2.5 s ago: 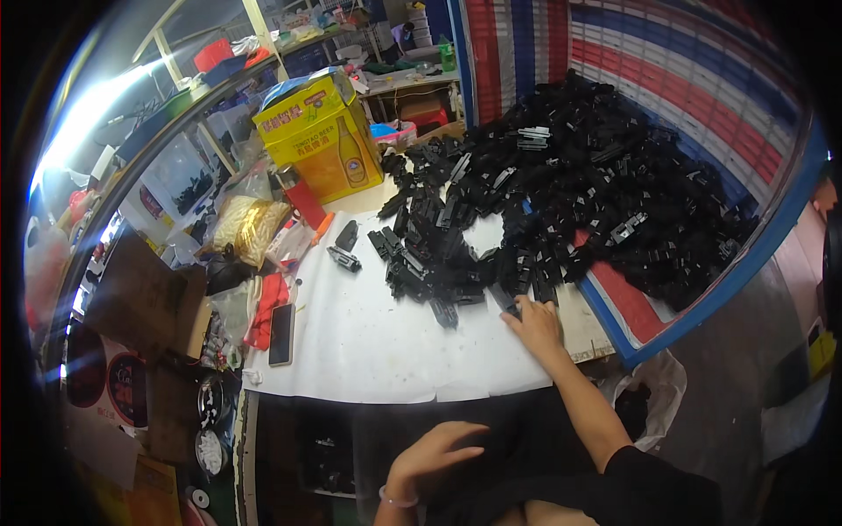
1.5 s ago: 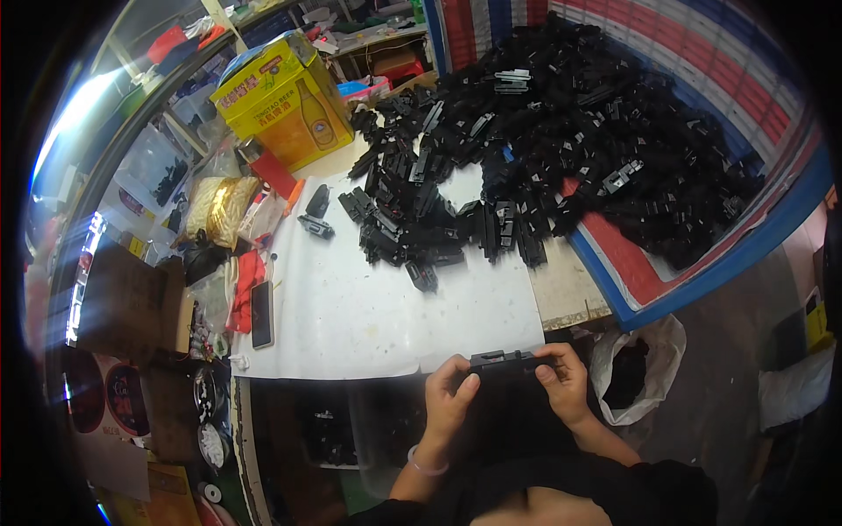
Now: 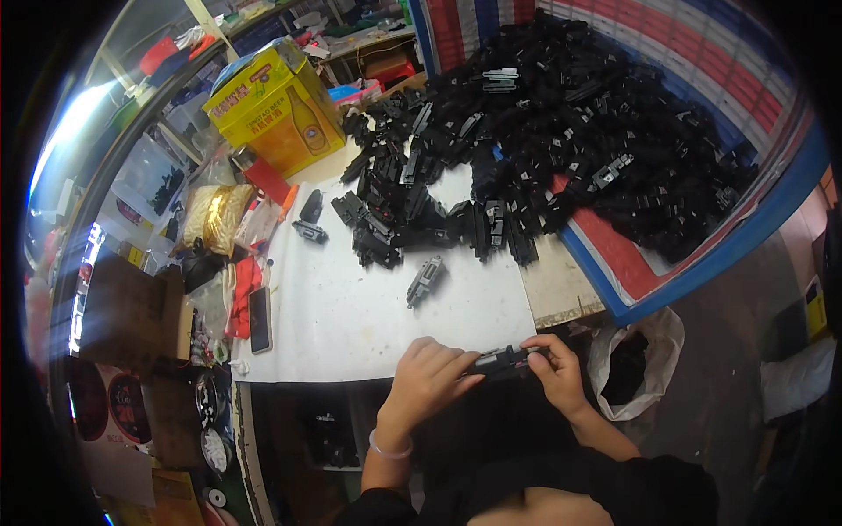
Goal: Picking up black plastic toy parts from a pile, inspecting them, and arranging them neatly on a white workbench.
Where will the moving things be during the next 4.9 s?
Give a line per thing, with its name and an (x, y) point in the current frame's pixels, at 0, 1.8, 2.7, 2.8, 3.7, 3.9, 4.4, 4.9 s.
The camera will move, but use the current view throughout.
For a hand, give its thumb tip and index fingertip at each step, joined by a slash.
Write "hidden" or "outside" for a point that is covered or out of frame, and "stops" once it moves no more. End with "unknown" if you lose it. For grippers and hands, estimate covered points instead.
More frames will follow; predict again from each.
black plastic toy part: (425, 281) (467, 309) (500, 365) (501, 365) (497, 369) (419, 396) hidden hidden
left hand: (475, 376)/(474, 360) (455, 305)/(462, 284) (487, 368)/(484, 357) (488, 369)/(484, 356) (466, 384)/(462, 375) (402, 401)/(398, 396) (456, 414)/(452, 391) (510, 396)/(512, 381)
right hand: (526, 360)/(521, 348) (529, 359)/(516, 355) (536, 367)/(533, 350) (537, 365)/(534, 352) (531, 366)/(528, 356) (516, 344)/(516, 339) (491, 250)/(487, 244) (478, 247)/(474, 235)

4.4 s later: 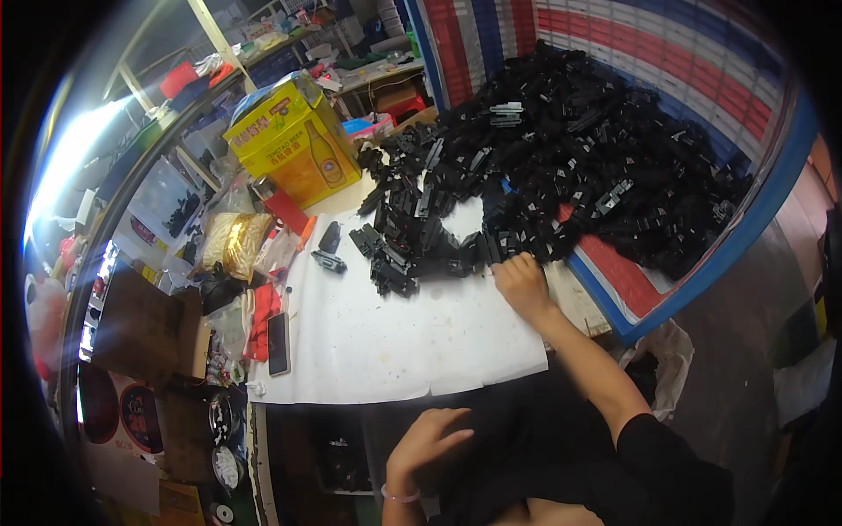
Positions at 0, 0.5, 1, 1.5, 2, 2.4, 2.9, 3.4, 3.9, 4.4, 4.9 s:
black plastic toy part: (505, 247) (508, 247) (488, 361) (493, 366) hidden hidden hidden hidden hidden hidden hidden
black plastic toy part: (530, 270) (530, 270) (530, 270) (530, 270) (530, 270) (533, 271) (516, 372) (505, 379) (509, 380) (630, 376) hidden
black plastic toy part: hidden (479, 254) (479, 254) (479, 254) (479, 254) (479, 254) (479, 254) (479, 254) (479, 254) (475, 255) (519, 343)
left hand: (468, 432)/(464, 411) (521, 413)/(523, 398) (468, 379)/(466, 364) (479, 384)/(482, 381) (395, 426)/(385, 425) (481, 429)/(480, 410) (493, 378)/(490, 376) (496, 387)/(478, 377) (493, 386)/(483, 376) (488, 278)/(468, 279) (521, 356)/(502, 352)
right hand: (500, 277)/(496, 270) (488, 274)/(484, 262) (527, 342)/(508, 350) (532, 380)/(533, 365) (535, 330)/(539, 316) (532, 289)/(540, 266) (533, 389)/(533, 354) (539, 380)/(539, 366) (546, 383)/(550, 371) (623, 392)/(634, 368) (522, 372)/(525, 349)

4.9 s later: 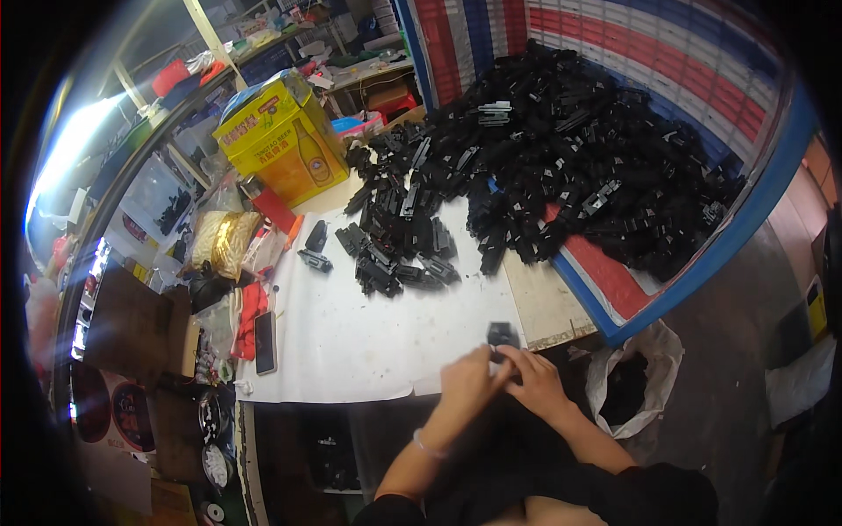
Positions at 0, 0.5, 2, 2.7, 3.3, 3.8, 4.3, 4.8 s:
black plastic toy part: (501, 343) (506, 369) hidden hidden hidden hidden hidden hidden
black plastic toy part: (414, 277) (414, 277) (463, 318) (503, 375) (516, 371) (404, 409) hidden hidden
black plastic toy part: (492, 255) (492, 255) (492, 255) (492, 255) (492, 255) (492, 255) (488, 277) (504, 371)
left hand: (506, 356)/(487, 352) (481, 368)/(488, 372) (454, 332)/(458, 304) (477, 393)/(481, 384) (502, 391)/(499, 382) (409, 425)/(400, 419) (463, 429)/(464, 406) (485, 380)/(480, 371)
right hand: (507, 373)/(510, 349) (541, 375)/(537, 360) (546, 381)/(553, 359) (546, 377)/(543, 367) (549, 376)/(552, 369) (522, 341)/(523, 335) (507, 287)/(504, 283) (532, 376)/(532, 355)

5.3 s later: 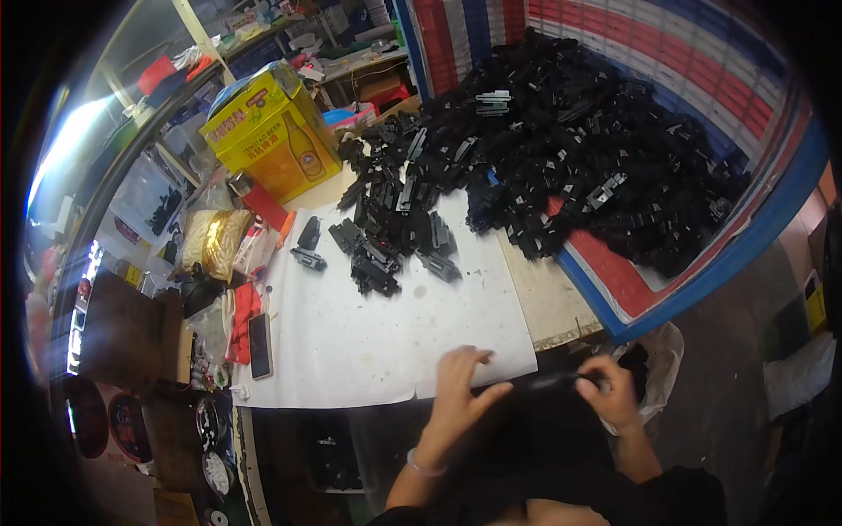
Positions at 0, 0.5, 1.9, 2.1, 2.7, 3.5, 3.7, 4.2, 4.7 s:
black plastic toy part: (439, 267) (442, 270) (569, 385) (638, 389) hidden hidden hidden hidden hidden
black plastic toy part: hidden hidden (420, 231) (420, 231) (421, 234) (498, 330) (502, 345) (500, 352) hidden
left hand: (501, 381)/(485, 355) (434, 279)/(444, 270) (497, 372)/(490, 358) (461, 334)/(454, 320) (439, 249)/(428, 258) (457, 330)/(480, 337) (466, 349)/(491, 362) (478, 373)/(474, 371) (397, 431)/(384, 408)
right hand: (581, 383)/(586, 369) (591, 400)/(591, 382) (588, 391)/(597, 379) (638, 402)/(646, 388) (554, 411)/(552, 394) (530, 346)/(530, 324) (529, 336)/(531, 328) (537, 352)/(540, 349) (539, 292)/(541, 278)

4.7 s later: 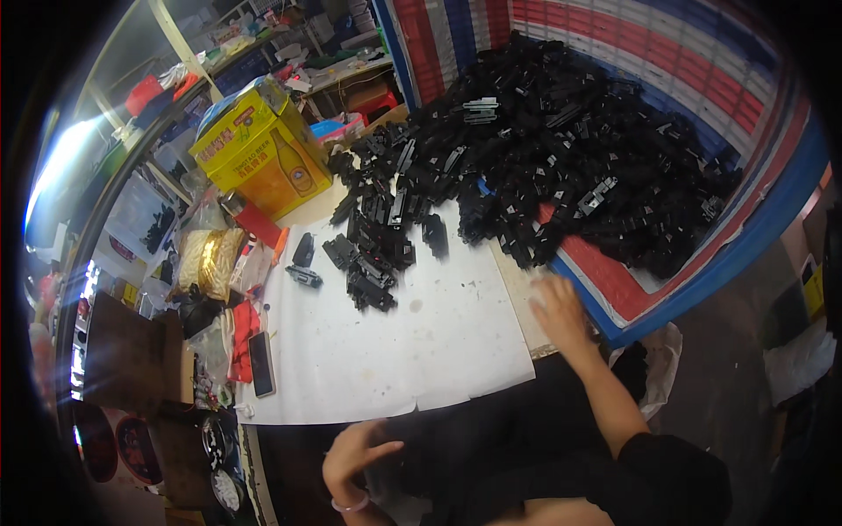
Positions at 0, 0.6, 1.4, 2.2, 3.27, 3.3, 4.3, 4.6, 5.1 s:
black plastic toy part: (543, 246) (506, 361) (490, 385) hidden hidden hidden hidden hidden hidden
black plastic toy part: hidden hidden hidden (495, 336) (612, 395) (612, 395) hidden hidden hidden
black plastic toy part: hidden (500, 259) (500, 259) (500, 259) (500, 259) (500, 259) (519, 353) (514, 369) (494, 382)
left hand: (401, 444)/(387, 421) (480, 376)/(481, 362) (463, 400)/(455, 392) (458, 392)/(454, 371) (486, 378)/(482, 364) (489, 366)/(484, 351) (484, 358)/(481, 345) (481, 367)/(481, 364) (471, 388)/(467, 383)
right hand: (534, 302)/(535, 288) (540, 358)/(541, 344) (532, 360)/(535, 340) (526, 319)/(527, 312) (615, 385)/(622, 377) (624, 386)/(630, 377) (529, 351)/(535, 332) (539, 360)/(540, 346) (532, 372)/(534, 356)

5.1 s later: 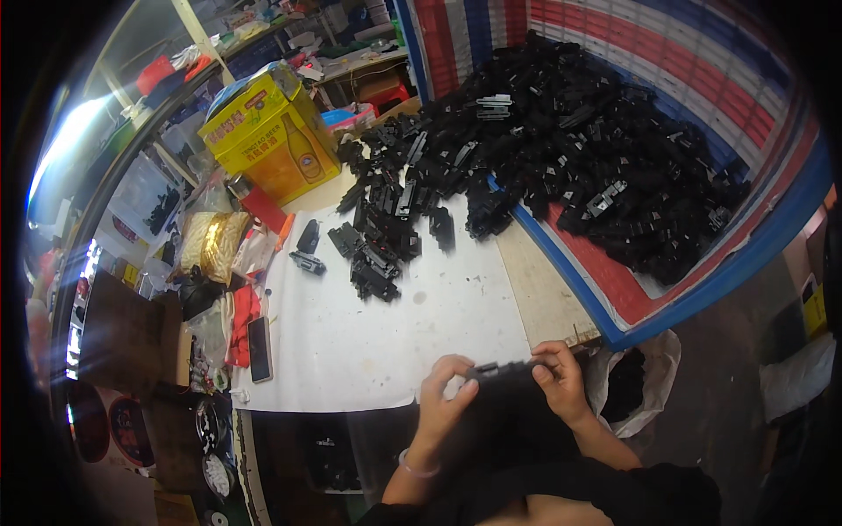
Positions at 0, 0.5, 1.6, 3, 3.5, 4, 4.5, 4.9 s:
black plastic toy part: (375, 284) (375, 284) (499, 375) hidden hidden hidden hidden hidden
black plastic toy part: (376, 262) (376, 262) (376, 262) (490, 351) (500, 377) (560, 379) (623, 369) hidden
black plastic toy part: hidden hidden (361, 277) (361, 277) (361, 277) (361, 277) (358, 280) (424, 366)
left hand: (471, 383)/(467, 377) (373, 330)/(377, 307) (481, 378)/(475, 372) (476, 355)/(469, 339) (477, 383)/(477, 365) (435, 368)/(428, 356) (367, 282)/(351, 290) (422, 363)/(430, 350)
right hand: (532, 369)/(535, 353) (528, 365)/(527, 354) (533, 366)/(529, 358) (510, 353)/(509, 339) (528, 370)/(526, 361) (555, 384)/(560, 375) (596, 384)/(602, 369) (477, 377)/(457, 375)

